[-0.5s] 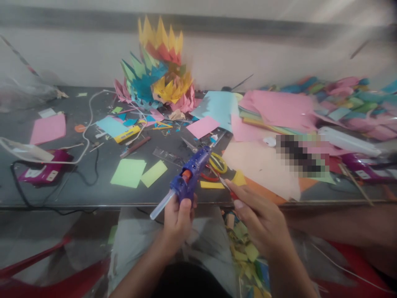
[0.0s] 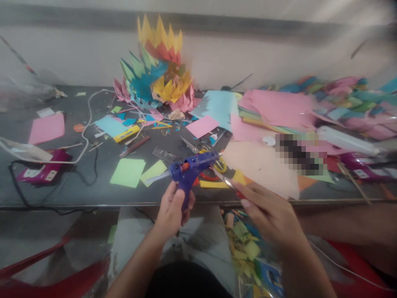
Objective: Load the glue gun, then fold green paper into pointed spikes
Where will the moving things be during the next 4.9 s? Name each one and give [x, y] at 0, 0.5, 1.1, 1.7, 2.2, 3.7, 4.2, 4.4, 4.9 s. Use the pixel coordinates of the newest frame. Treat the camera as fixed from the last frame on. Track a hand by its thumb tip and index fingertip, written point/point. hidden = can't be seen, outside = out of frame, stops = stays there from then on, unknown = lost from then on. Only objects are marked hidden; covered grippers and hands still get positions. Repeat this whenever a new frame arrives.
blue hot glue gun: [189, 171] [190, 170] [194, 173] [177, 167] [185, 169] [206, 155] [202, 155] stops
red and black utility knife: [239, 193] [241, 195] [241, 197] [237, 195] [226, 190] [239, 220] [225, 221] [231, 220] [227, 225]
left hand: [181, 187]/[188, 191] [182, 185]/[189, 192] [186, 193]/[189, 196] [171, 182]/[184, 200] [177, 182]/[189, 209] [203, 169]/[202, 167] [214, 182]/[212, 186] [205, 176]/[206, 180] [211, 187]/[211, 184]
right hand: [243, 198]/[228, 181] [247, 201]/[230, 185] [243, 202]/[229, 184] [237, 199]/[229, 178] [228, 196]/[218, 176] [242, 202]/[229, 196] [227, 207]/[212, 197] [234, 206]/[219, 199] [227, 214]/[211, 207]

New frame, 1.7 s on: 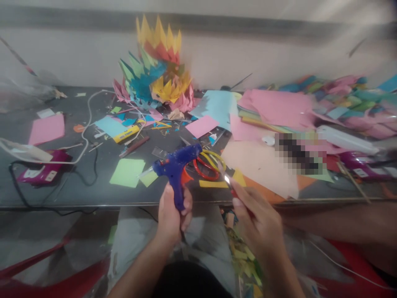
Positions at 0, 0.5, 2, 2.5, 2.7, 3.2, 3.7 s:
blue hot glue gun: [176, 166] [184, 169] [204, 155] [200, 155] stops
red and black utility knife: [236, 194] [224, 189] [236, 218] [223, 220] [229, 219] [225, 223] [230, 225]
left hand: [170, 182]/[183, 200] [176, 182]/[188, 209] [202, 169]/[201, 167] [213, 181]/[210, 185] [204, 176]/[205, 180] [209, 186]/[210, 183] [134, 183]/[138, 185]
right hand: [235, 198]/[227, 177] [226, 195]/[217, 175] [241, 201]/[227, 195] [226, 206]/[211, 197] [233, 206]/[218, 199] [226, 213]/[210, 206] [231, 217]/[217, 216]

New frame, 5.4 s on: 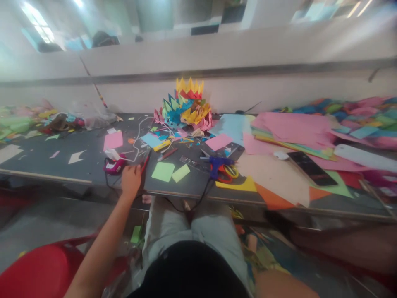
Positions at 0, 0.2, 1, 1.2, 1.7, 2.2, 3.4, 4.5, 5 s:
blue hot glue gun: [216, 163] [216, 163] [222, 168] [242, 166] [281, 161] hidden [240, 153] stops
small green paper piece: [181, 173] [181, 173] [183, 176] [183, 175] [179, 175] [179, 175] [191, 176] [201, 187] [200, 187]
red and yellow scissors bunch: [227, 172] [227, 172] [227, 172] [227, 172] [227, 172] [229, 162] [225, 154] stops
left hand: [139, 167]/[138, 167] [152, 170]/[150, 166] [183, 178]/[182, 179] [184, 179]/[183, 179] [207, 181]/[207, 179] [223, 172]/[227, 174] [189, 185]/[190, 185] [197, 184]/[198, 182] [196, 184]/[198, 184]

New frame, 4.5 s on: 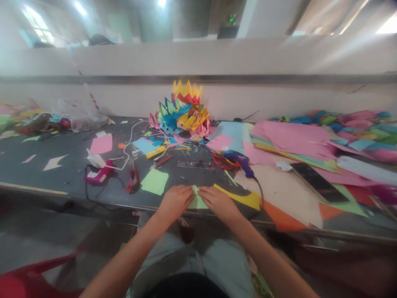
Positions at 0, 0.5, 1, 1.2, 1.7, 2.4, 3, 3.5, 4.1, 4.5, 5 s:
left hand: [193, 196]/[194, 194] [192, 196]/[194, 196] [192, 196]/[193, 195] [192, 197]/[195, 192] [194, 209]/[196, 189] [195, 214]/[197, 193] [189, 212]/[192, 204] [186, 200]/[191, 197] [186, 203]/[191, 198] [188, 206]/[190, 198] [188, 218]/[192, 208]
right hand: [202, 195]/[196, 193] [201, 196]/[195, 195] [201, 196]/[196, 195] [201, 196]/[196, 196] [201, 201]/[204, 204] [200, 195]/[195, 185] [195, 213]/[194, 199] [198, 213]/[195, 214] [195, 201]/[196, 204] [196, 201]/[197, 204] [193, 204]/[197, 200]

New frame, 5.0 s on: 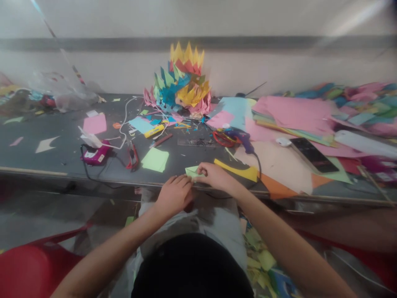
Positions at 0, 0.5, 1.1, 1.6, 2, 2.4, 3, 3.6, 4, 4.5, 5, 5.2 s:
small green paper piece: [194, 173] [196, 175] [201, 173] [198, 174] [198, 174] [199, 175] [202, 176] [201, 176] [201, 175] [200, 172] stops
left hand: [191, 191]/[195, 183] [189, 186]/[192, 187] [200, 182]/[198, 175] [197, 177]/[196, 175] [196, 176]/[194, 168] [196, 175]/[195, 166] [197, 176]/[199, 168] [204, 185]/[200, 168] [196, 181]/[199, 171] [197, 179]/[200, 180] stops
right hand: [196, 180]/[199, 176] [206, 178]/[202, 176] [207, 168]/[206, 164] [203, 169]/[199, 170] [200, 174]/[197, 175] [201, 175]/[197, 175] [209, 173]/[202, 169] [208, 178]/[204, 172] [204, 178]/[199, 171] [203, 179]/[196, 170] [203, 179]/[197, 170] [206, 176]/[204, 177]

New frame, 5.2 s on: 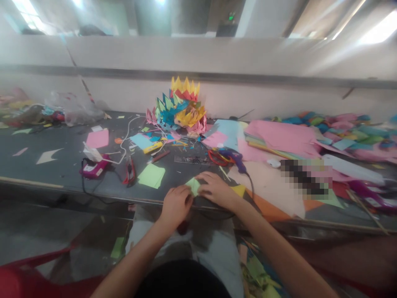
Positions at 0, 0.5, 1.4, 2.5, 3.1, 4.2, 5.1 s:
small green paper piece: [194, 186] [195, 187] [193, 186] [198, 186] [197, 184] [198, 200] [198, 200]
left hand: [191, 196]/[193, 195] [193, 195]/[194, 198] [198, 204]/[197, 201] [191, 194]/[198, 190] [198, 187]/[196, 191] [188, 195]/[191, 195] [194, 193]/[194, 193]
right hand: [199, 194]/[197, 194] [202, 194]/[202, 196] [199, 194]/[202, 194] [204, 193]/[205, 192] [195, 198]/[195, 188] [201, 191]/[199, 190] [203, 194]/[197, 194]

